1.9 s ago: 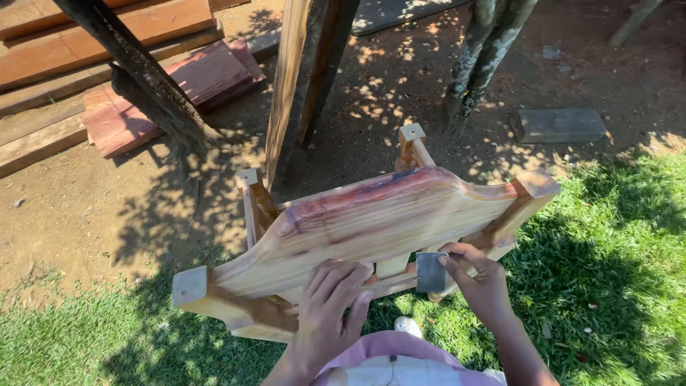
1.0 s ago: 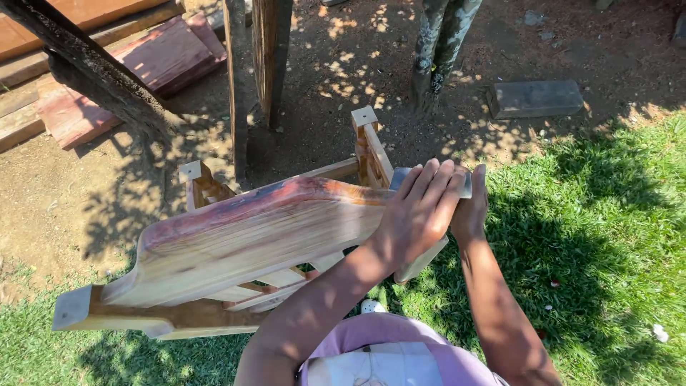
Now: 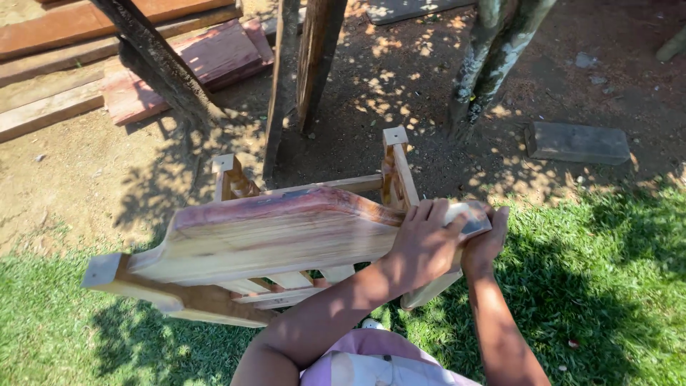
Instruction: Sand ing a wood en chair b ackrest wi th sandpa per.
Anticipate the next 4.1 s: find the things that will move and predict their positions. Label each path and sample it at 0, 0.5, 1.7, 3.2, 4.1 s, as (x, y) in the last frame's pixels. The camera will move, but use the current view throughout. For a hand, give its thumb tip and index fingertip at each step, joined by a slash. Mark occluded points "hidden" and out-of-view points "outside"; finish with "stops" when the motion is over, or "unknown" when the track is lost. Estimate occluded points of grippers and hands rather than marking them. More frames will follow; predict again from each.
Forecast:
gray sandpaper piece: (467, 222) (472, 223) (470, 221) (473, 219) (452, 232)
left hand: (457, 240)/(463, 216) (461, 245)/(458, 230) (453, 254)/(456, 239) (464, 246)/(467, 224) (438, 255)/(445, 230)

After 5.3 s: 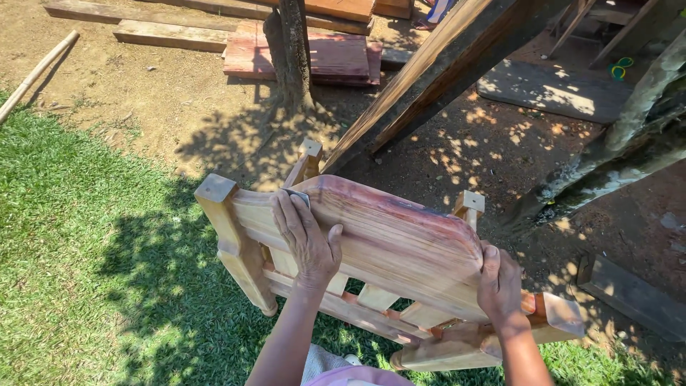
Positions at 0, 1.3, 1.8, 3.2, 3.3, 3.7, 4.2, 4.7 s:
gray sandpaper piece: (297, 198) (389, 239) (301, 210) (360, 234) (346, 230) (309, 224) (295, 227) (287, 233)
left hand: (339, 224)/(296, 197) (413, 276)/(396, 241) (337, 233)/(299, 207) (384, 265)/(359, 233) (375, 260)/(355, 230) (348, 250)/(309, 223) (327, 257)/(300, 226) (318, 259)/(293, 228)
right hand: (493, 247)/(475, 243) (492, 249)/(472, 249) (492, 250)/(476, 250) (495, 247)/(474, 247) (495, 246)/(475, 247) (502, 254)/(482, 252) (516, 250)/(497, 261) (510, 260)/(494, 240)

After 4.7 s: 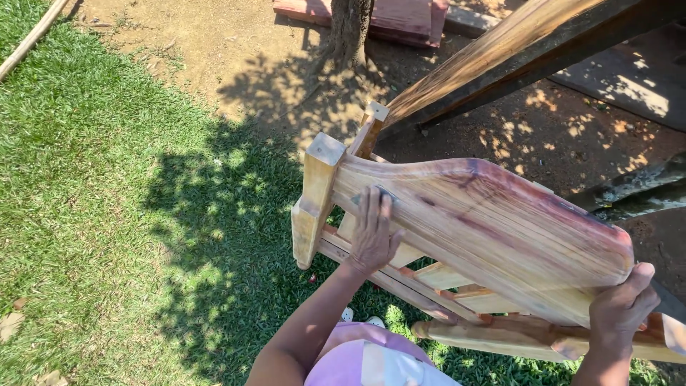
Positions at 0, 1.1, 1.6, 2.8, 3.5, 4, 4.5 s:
gray sandpaper piece: (375, 198) (494, 209) (575, 252) (531, 230) (450, 224) (395, 227) (352, 206)
left hand: (404, 230)/(384, 195) (510, 251)/(512, 214) (590, 295)/(611, 262) (549, 274)/(552, 238) (477, 259)/(450, 227) (429, 246)/(390, 224) (391, 225)/(355, 204)
right hand: (652, 264)/(615, 237) (611, 250)/(583, 259) (640, 251)/(585, 250) (613, 261)/(583, 262) (621, 275)/(595, 260) (607, 263)/(588, 261) (616, 269)/(588, 254)

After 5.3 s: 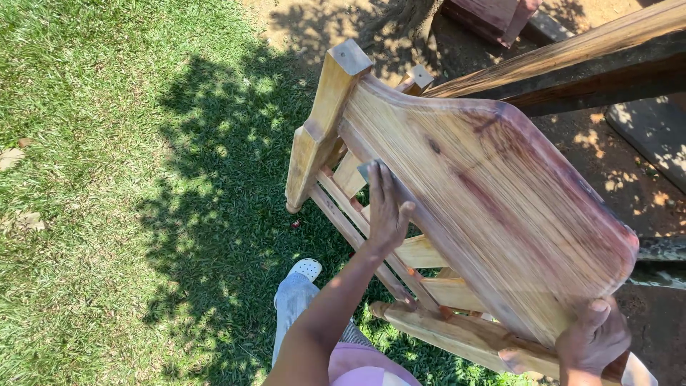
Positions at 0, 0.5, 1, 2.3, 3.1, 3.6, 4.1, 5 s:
gray sandpaper piece: (370, 172) (404, 211) (393, 195) (361, 172) (363, 177) (370, 176) (377, 168) (474, 279)
left hand: (412, 204)/(382, 164) (445, 250)/(415, 207) (425, 232)/(397, 195) (367, 192)/(362, 168) (363, 189)/(363, 177) (360, 196)/(367, 177) (337, 159)/(356, 160) (361, 74)/(373, 71)
right hand: (603, 311)/(582, 311) (607, 315)/(585, 304) (604, 313)/(582, 304) (564, 309)/(560, 301) (351, 237)/(362, 226) (351, 205)/(370, 190) (338, 156)/(374, 165) (451, 252)/(476, 277)

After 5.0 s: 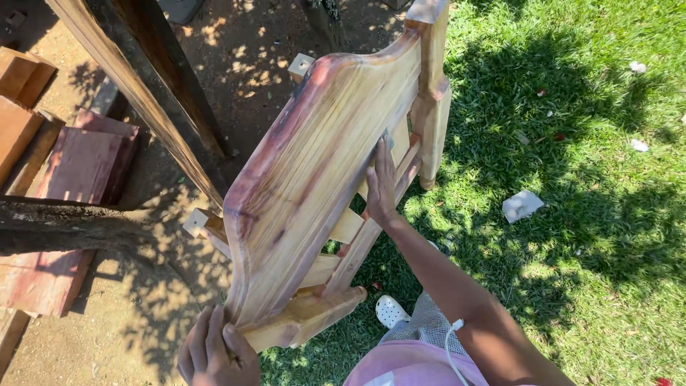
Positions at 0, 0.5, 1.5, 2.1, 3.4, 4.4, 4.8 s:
gray sandpaper piece: (387, 140) (383, 143) (399, 112) hidden (385, 119) hidden hidden
left hand: (223, 325)/(216, 312) (217, 326)/(217, 318) outside/(488, 379) (545, 282)/(567, 236) (217, 220)/(211, 202) (219, 214)/(217, 199) (219, 212)/(219, 200)
right hand: (369, 168)/(383, 138) (369, 172)/(381, 141) (382, 131)/(397, 110) (372, 136)/(387, 116) (345, 210)/(346, 178) unknown

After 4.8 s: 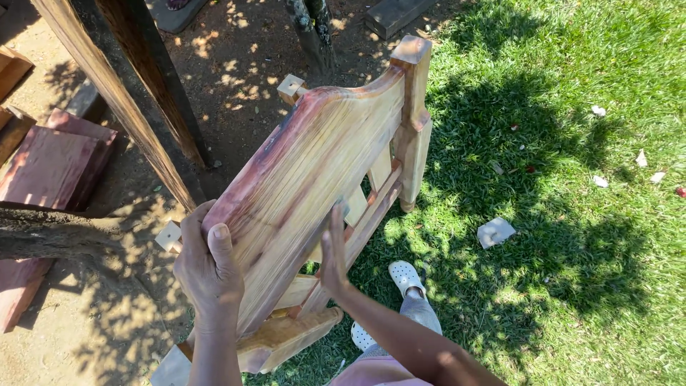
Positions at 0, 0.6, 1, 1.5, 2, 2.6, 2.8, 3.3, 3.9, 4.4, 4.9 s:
gray sandpaper piece: hidden (360, 182) (347, 209) (330, 244) (331, 236) (358, 194) (369, 190) (396, 185) (302, 234) (346, 154) (363, 130)
left hand: (217, 223)/(214, 210) (223, 224)/(222, 209) (261, 218)/(244, 206) (262, 221)/(251, 215) (246, 225)/(237, 210) (245, 220)/(239, 207) (264, 211)/(252, 206) (264, 216)/(250, 205) (259, 221)/(241, 213) (235, 233)/(228, 219) (230, 236)/(222, 223)

